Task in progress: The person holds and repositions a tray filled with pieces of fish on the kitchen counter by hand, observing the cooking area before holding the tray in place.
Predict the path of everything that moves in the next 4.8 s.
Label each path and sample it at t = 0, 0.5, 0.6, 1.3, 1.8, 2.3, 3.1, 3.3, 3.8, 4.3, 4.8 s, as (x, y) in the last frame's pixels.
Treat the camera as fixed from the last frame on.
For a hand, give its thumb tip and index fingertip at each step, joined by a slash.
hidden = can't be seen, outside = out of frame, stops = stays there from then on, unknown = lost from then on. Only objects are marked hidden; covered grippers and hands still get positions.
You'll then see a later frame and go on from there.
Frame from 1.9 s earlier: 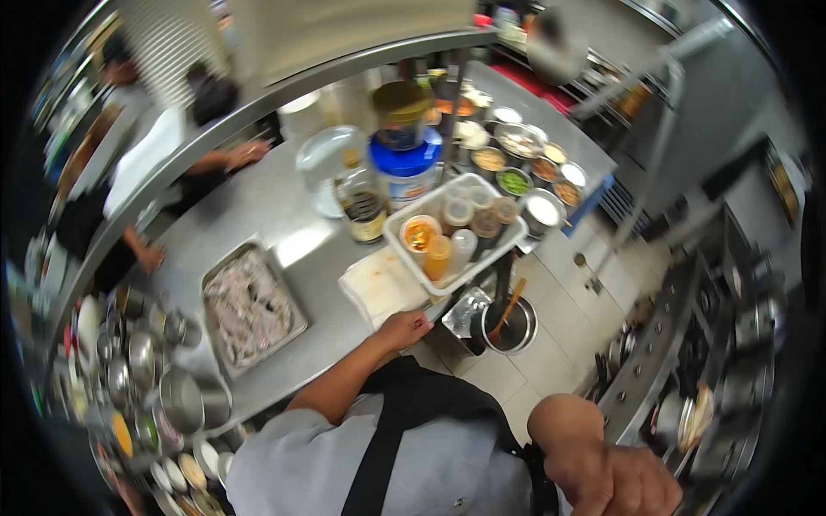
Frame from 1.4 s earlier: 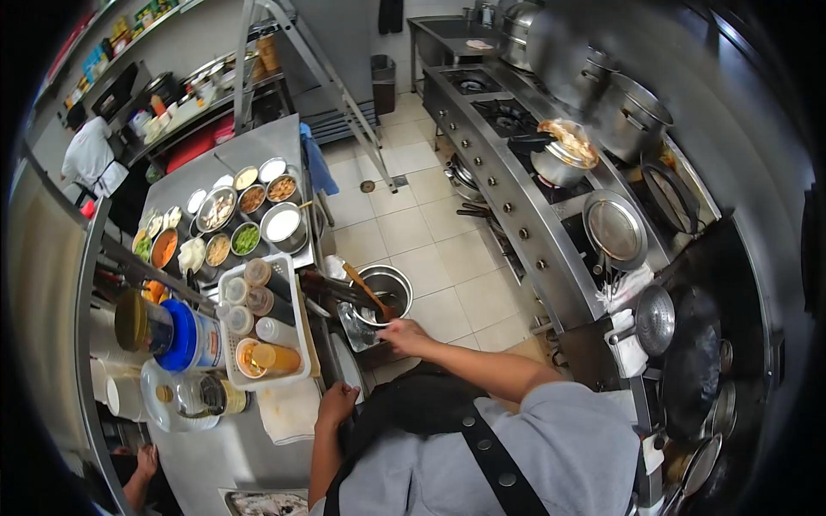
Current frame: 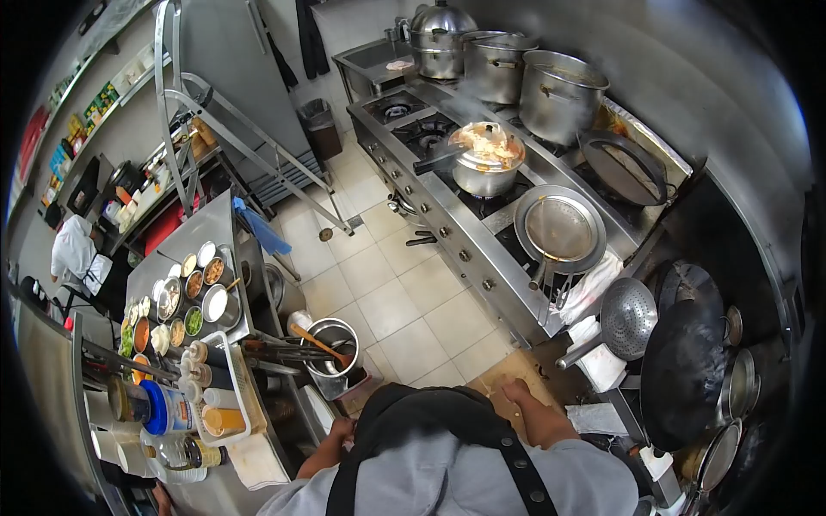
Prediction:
left hand: (354, 420)/(355, 426) (377, 366)/(376, 366) (384, 365)/(380, 363) (406, 366)/(408, 367) (429, 377)/(434, 376) (387, 369)/(390, 367) (363, 374)/(358, 373) (358, 376)/(356, 381) (355, 378)/(353, 382) (360, 378)/(354, 384) (362, 379)/(354, 387)
right hand: (502, 384)/(507, 392) (503, 410)/(501, 417) (500, 419)/(498, 427) (484, 448)/(483, 453) (481, 453)/(476, 460) (475, 447)/(475, 450) (485, 408)/(482, 419) (479, 400)/(483, 409) (486, 394)/(488, 400) (484, 398)/(488, 407) (483, 400)/(485, 408)

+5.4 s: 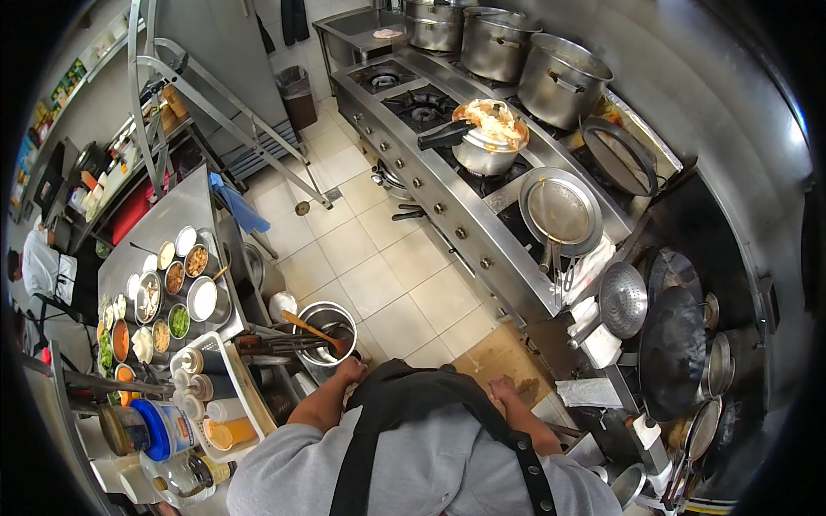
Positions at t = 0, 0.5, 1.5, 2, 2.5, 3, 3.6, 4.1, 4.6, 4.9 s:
left hand: (366, 366)/(359, 373) (379, 360)/(372, 361) (373, 375)/(369, 382) (367, 385)/(362, 389) (367, 382)/(363, 384) (364, 382)/(360, 382) (367, 380)/(362, 380) (396, 363)/(395, 362) (441, 363)/(438, 361) (449, 367)/(447, 365)
right hand: (490, 379)/(493, 387) (501, 377)/(504, 384) (493, 371)/(497, 373) (485, 371)/(490, 375) (486, 373)/(491, 379) (479, 368)/(486, 376) (483, 373)/(487, 375) (416, 332)/(422, 332) (378, 362)/(379, 366) (387, 369)/(390, 373)

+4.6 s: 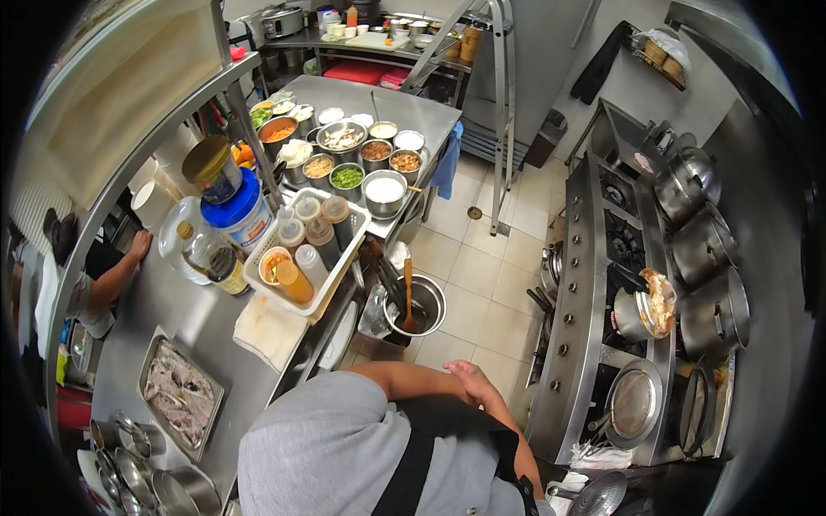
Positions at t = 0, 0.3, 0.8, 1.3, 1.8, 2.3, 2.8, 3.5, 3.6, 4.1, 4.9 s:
left hand: (476, 411)/(473, 408) (477, 420)/(476, 416) (476, 422)/(473, 418) (421, 398)/(423, 394) (332, 382)/(336, 376) (314, 384)/(316, 376) (296, 389)/(299, 392) (259, 451)/(259, 446) (247, 452)/(246, 448) (188, 455)/(187, 456) (184, 448)/(200, 451)
right hand: (451, 365)/(445, 367) (449, 376)/(444, 380) (430, 388)/(425, 391) (352, 379)/(355, 381) (236, 393)/(239, 379) (216, 381)/(222, 367) (212, 389)/(220, 387) (215, 375)/(218, 375) (215, 374)/(219, 375) (228, 378)/(238, 378) (225, 388)/(225, 380)

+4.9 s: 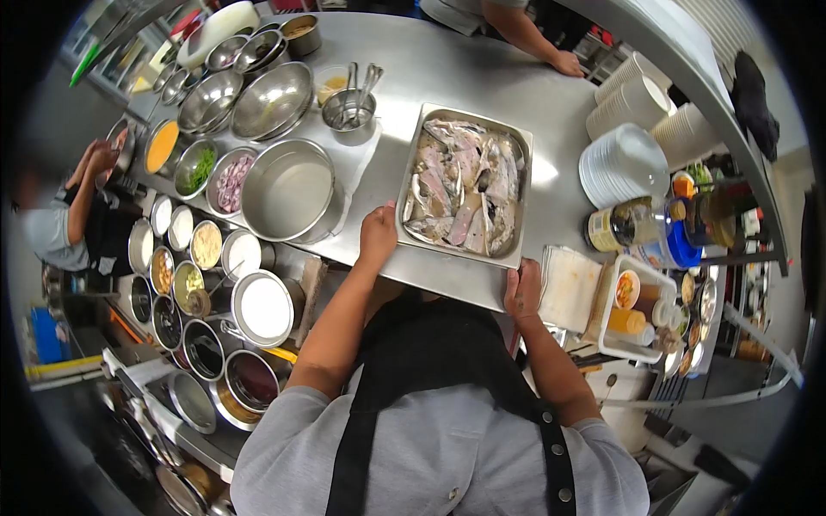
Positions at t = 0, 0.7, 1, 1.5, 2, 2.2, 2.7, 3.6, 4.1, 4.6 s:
left hand: (392, 203)/(393, 223) (389, 210)/(400, 220) (391, 209)/(400, 221) (389, 210)/(400, 224) (388, 208)/(398, 225) (384, 210)/(393, 230) (374, 208)/(390, 232) (396, 210)/(406, 223) stops

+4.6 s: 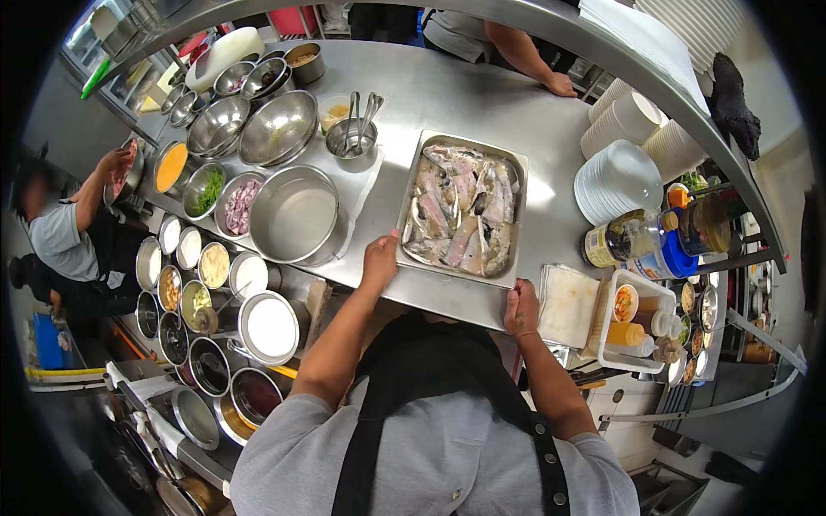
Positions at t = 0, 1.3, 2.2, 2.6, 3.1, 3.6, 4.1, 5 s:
left hand: (395, 231)/(399, 251) (396, 232)/(395, 255) (397, 235)/(392, 252) (397, 222)/(396, 225) (399, 225)/(398, 231) (396, 226)/(397, 233) (395, 230)/(396, 238) (397, 240)/(398, 248)
right hand: (511, 290)/(514, 286) (511, 291)/(515, 284) (513, 288)/(516, 285) (517, 290)/(518, 285) (520, 291)/(523, 280) (533, 284)/(532, 276) (533, 281)/(530, 277) (525, 282)/(526, 278)

